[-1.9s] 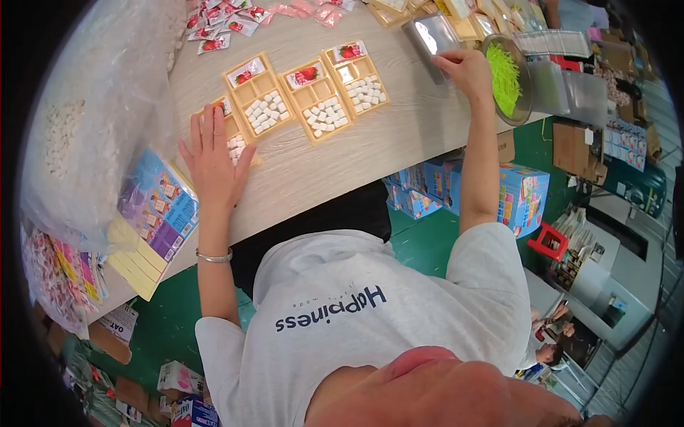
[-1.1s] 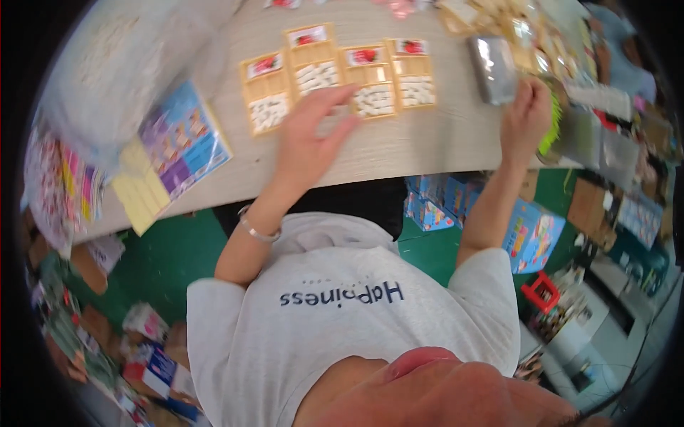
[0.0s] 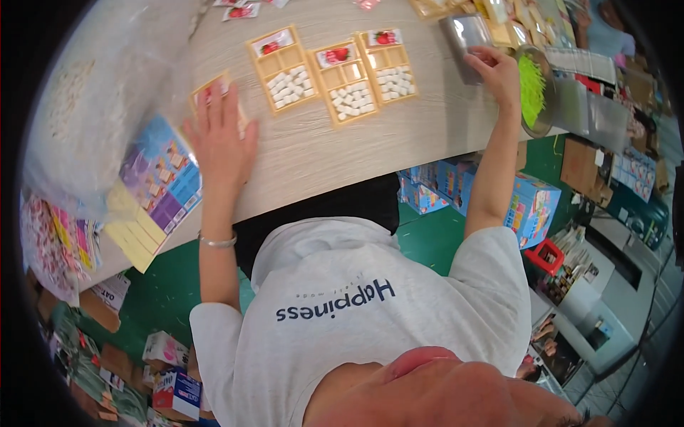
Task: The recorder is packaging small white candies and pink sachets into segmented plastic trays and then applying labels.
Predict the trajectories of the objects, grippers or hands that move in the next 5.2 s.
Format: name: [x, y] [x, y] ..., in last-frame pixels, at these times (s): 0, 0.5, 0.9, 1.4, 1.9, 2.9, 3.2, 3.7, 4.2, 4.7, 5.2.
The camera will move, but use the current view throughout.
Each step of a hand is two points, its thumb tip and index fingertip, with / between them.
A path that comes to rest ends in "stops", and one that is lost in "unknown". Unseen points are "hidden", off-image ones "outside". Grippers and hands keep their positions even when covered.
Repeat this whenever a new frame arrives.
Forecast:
yellow segmented candy tray: [282, 69] [271, 69] [275, 84] [264, 79] [272, 79] stops
yellow segmented candy tray: [344, 82] [344, 82] [344, 82] [344, 82] [343, 81] [341, 82] [338, 81] [324, 78] [328, 78] [327, 87] [327, 87]
clear plastic lid: [468, 41] [499, 27] [274, 80] [263, 80] [272, 79] stops
clear plastic lid: hidden hidden hidden hidden [469, 40] [342, 82] [340, 80] [325, 77] [329, 78] [327, 87] [327, 87]
clear plastic lid: hidden hidden hidden hidden hidden hidden hidden [466, 41] [462, 41] [507, 43] [399, 67]
left hand: [253, 121]/[233, 86] [320, 95]/[301, 57] [277, 91]/[265, 83] [301, 88]/[287, 52] [359, 102]/[351, 61] [332, 92]/[309, 57] [373, 102]/[366, 62] [361, 103]/[351, 60] [379, 104]/[366, 58] [399, 108]/[393, 70] [391, 74]/[382, 74]
right hand: [471, 56]/[474, 52] [500, 45]/[501, 47] [319, 79]/[312, 74] [368, 52]/[377, 38] [467, 54]/[465, 53] [368, 97]/[382, 79] [468, 54]/[472, 49] [466, 47]/[464, 49] [465, 48]/[462, 47] [517, 53]/[511, 54] [429, 71]/[420, 75]

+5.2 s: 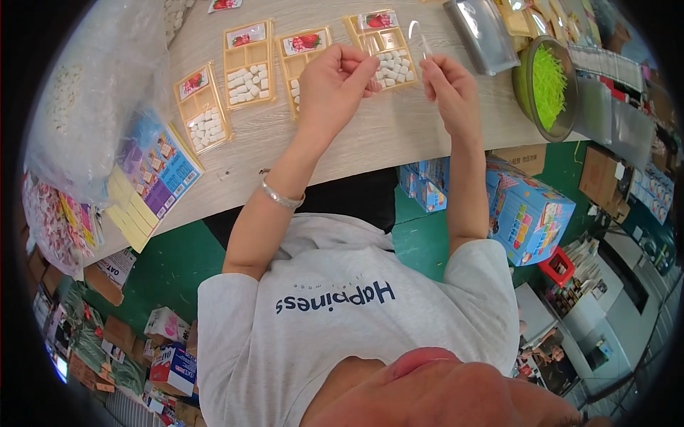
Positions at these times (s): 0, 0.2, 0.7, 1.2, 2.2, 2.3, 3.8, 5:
yellow segmented candy tray: [202, 108] [202, 108] [202, 108] [207, 99] [230, 106] [230, 106] [230, 106] [264, 195]
yellow segmented candy tray: [383, 50] [383, 50] [386, 40] [382, 43] [398, 50] stops
clear plastic lid: [202, 108] [202, 108] [202, 108] [207, 99] [230, 106] [230, 106] [230, 106] [264, 195]
clear plastic lid: [395, 53] [384, 52] [390, 40] [388, 41] [398, 50] stops
yellow label backing sheet: [147, 181] [147, 181] [147, 181] [147, 181] [176, 196] [176, 199] [157, 178] [157, 178]
purple label strip: [143, 184] [143, 184] [143, 184] [143, 184] [143, 184] [143, 184] [228, 143] [266, 190]
left hand: [380, 60]/[372, 60] [372, 55]/[353, 44] [385, 65]/[370, 28] [262, 88]/[225, 62] [182, 211]/[166, 200] [168, 206]/[155, 197] [213, 164]/[213, 152] [256, 204]/[259, 194]
right hand: [428, 58]/[419, 63] [407, 48]/[411, 47] [397, 46]/[394, 20] [308, 50]/[296, 10] [167, 191]/[149, 171] [165, 191]/[147, 169] [259, 120]/[265, 102] [280, 177]/[283, 155]

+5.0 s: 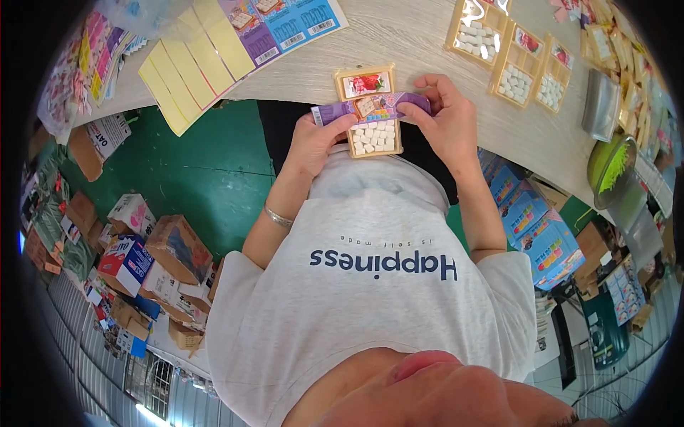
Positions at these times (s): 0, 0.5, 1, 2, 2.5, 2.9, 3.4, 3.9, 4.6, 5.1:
yellow segmented candy tray: [370, 112] [411, 137] [424, 176] [629, 77] hidden hidden hidden hidden hidden hidden
yellow segmented candy tray: [479, 26] [479, 26] [479, 26] [492, 25] [434, 54] [427, 75] [427, 75] [427, 75] [427, 75] [398, 117]
clear plastic lid: [370, 112] [409, 137] hidden hidden hidden hidden hidden hidden hidden hidden
clear plastic lid: [479, 26] [479, 26] [479, 26] [492, 25] [434, 54] [427, 75] [427, 75] [427, 75] [427, 75] [398, 117]
yellow label backing sheet: [230, 43] [230, 43] [230, 43] [230, 43] [230, 43] [238, 43] [235, 56] [236, 49] [253, 43] [253, 43]
purple label strip: [371, 108] [405, 135] [443, 180] hidden hidden hidden hidden hidden hidden hidden
purple label strip: [244, 19] [244, 19] [244, 19] [244, 19] [244, 19] [244, 19] [258, 41] [356, 212] [440, 66] [404, 113]
left hand: [352, 117]/[352, 108] [377, 140]/[393, 112] [391, 155]/[376, 137] [513, 44]/outside [459, 91]/[460, 31] [261, 57]/[229, 34] [240, 30]/[223, 8] [256, 35]/[241, 5] [415, 56]/[394, 54] [376, 116]/[361, 111]
right hand: [403, 105]/[418, 86] [430, 124]/[415, 102] [436, 194]/[450, 172] [646, 88]/[642, 85] [577, 36]/[583, 16] [276, 30]/[260, 20] outside [416, 204]/[424, 197] [471, 75]/[486, 78] [429, 114]/[453, 110]

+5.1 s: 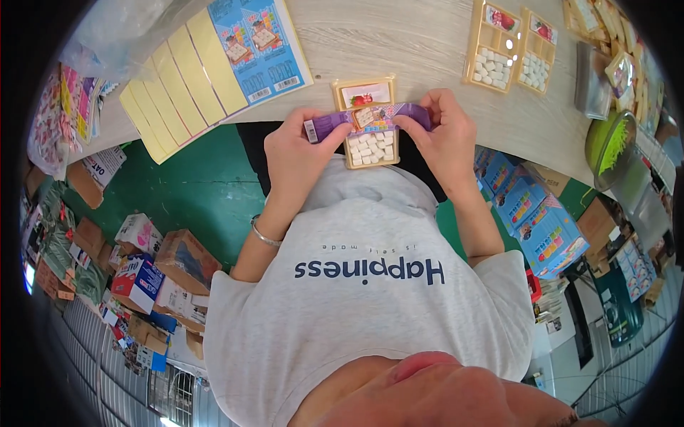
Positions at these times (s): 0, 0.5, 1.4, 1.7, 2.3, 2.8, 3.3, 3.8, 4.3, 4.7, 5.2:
yellow segmented candy tray: [367, 122] [360, 135] [410, 170] [406, 167] [414, 173] [425, 174] [412, 204] [413, 194] [402, 189] [426, 95] [625, 80]
clear plastic lid: [367, 122] [360, 135] hidden hidden hidden hidden hidden hidden hidden hidden hidden
purple label strip: [369, 118] [360, 137] [427, 177] [407, 177] [413, 176] [433, 174] [410, 206] [425, 202] [411, 200] hidden hidden
left hand: [343, 124]/[329, 121] [340, 141]/[343, 124] [373, 160]/[373, 148] [373, 159]/[387, 161] [381, 205]/[350, 150] [368, 193]/[368, 184] [366, 228]/[383, 206] [367, 239]/[353, 205] [368, 209]/[386, 216] [425, 110]/[434, 83] [507, 73]/[510, 15]
right hand: [399, 114]/[424, 106] [400, 123]/[410, 106] [421, 187]/[424, 172] [412, 187]/[419, 175] [423, 192]/[431, 178] [433, 187]/[434, 168] [419, 209]/[417, 203] [423, 210]/[422, 206] [419, 208]/[416, 200] [443, 109]/[448, 92] unknown

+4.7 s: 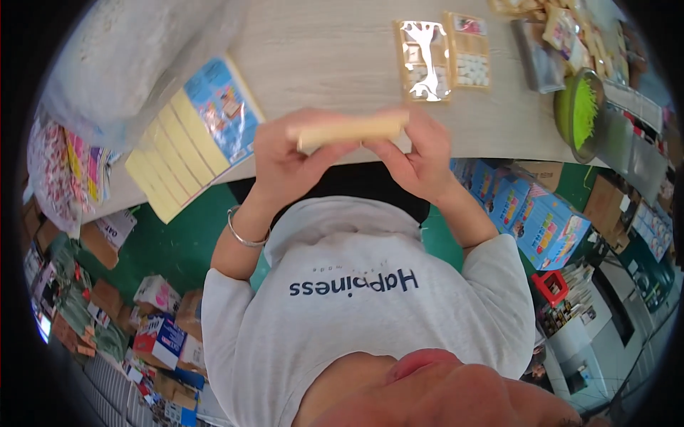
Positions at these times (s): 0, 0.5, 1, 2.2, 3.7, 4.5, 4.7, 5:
yellow segmented candy tray: [351, 130] [573, 38] hidden hidden hidden hidden hidden hidden
yellow segmented candy tray: [423, 61] [418, 57] [337, 106] [337, 106] [337, 106] [337, 106] [336, 146] [336, 164]
clear plastic lid: [423, 61] [418, 57] [337, 106] [337, 106] [337, 106] [337, 106] [336, 146] [335, 164]
yellow label backing sheet: [195, 137] [195, 137] [192, 153] [194, 165] [192, 137] stops
blue label strip: [214, 113] [214, 113] [214, 113] [229, 135] [332, 208] [340, 98] [338, 142] [339, 160]
left hand: [353, 143]/[353, 118] [445, 81]/[429, 25] [222, 130]/[196, 113] [219, 124]/[196, 103] [219, 124]/[212, 110] [322, 105]/[303, 110] [323, 148]/[302, 151] [327, 181]/[319, 181]
right hand: [369, 137]/[370, 121] outside/[591, 9] [243, 102]/[227, 98] [222, 98]/[211, 92] [322, 219]/[333, 210] [372, 84]/[389, 77] [363, 132]/[384, 116] [357, 153]/[378, 135]

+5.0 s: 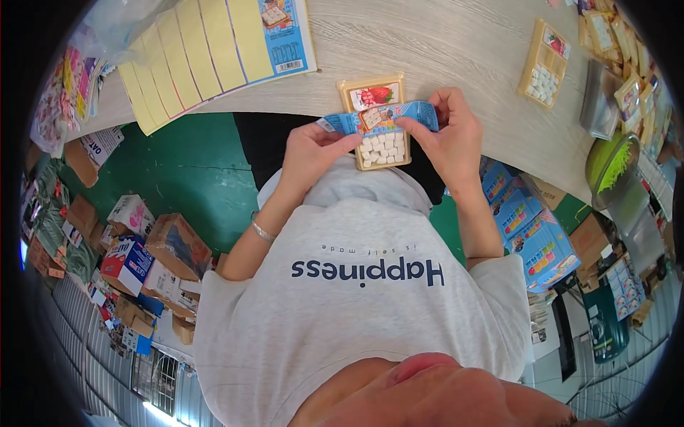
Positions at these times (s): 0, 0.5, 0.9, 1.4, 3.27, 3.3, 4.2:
yellow segmented candy tray: [376, 122] [365, 124] [384, 162] [447, 182] [630, 88] [635, 93] hidden
yellow segmented candy tray: [545, 64] [545, 64] [545, 64] [545, 64] [471, 58] [463, 59] [402, 70]
clear plastic lid: [376, 122] [365, 126] [382, 167] hidden hidden hidden hidden
clear plastic lid: [545, 64] [545, 64] [545, 64] [545, 64] [471, 58] [463, 59] [402, 70]
yellow label backing sheet: [216, 53] [216, 53] [216, 53] [216, 53] [216, 53] [216, 53] [199, 69]
blue label strip: [378, 117] [369, 120] [377, 153] [452, 160] hidden hidden hidden
blue label strip: [278, 18] [278, 18] [278, 18] [278, 18] [278, 18] [278, 18] [281, 37]
left hand: [356, 136]/[346, 132] [351, 136]/[353, 125] [351, 158]/[370, 126] [347, 166]/[314, 150] [490, 98]/[518, 43] [478, 102]/[507, 44] [282, 23]/outside
right hand: [402, 118]/[433, 108] [410, 117]/[423, 107] [401, 139]/[395, 113] [451, 193]/[457, 171] unknown

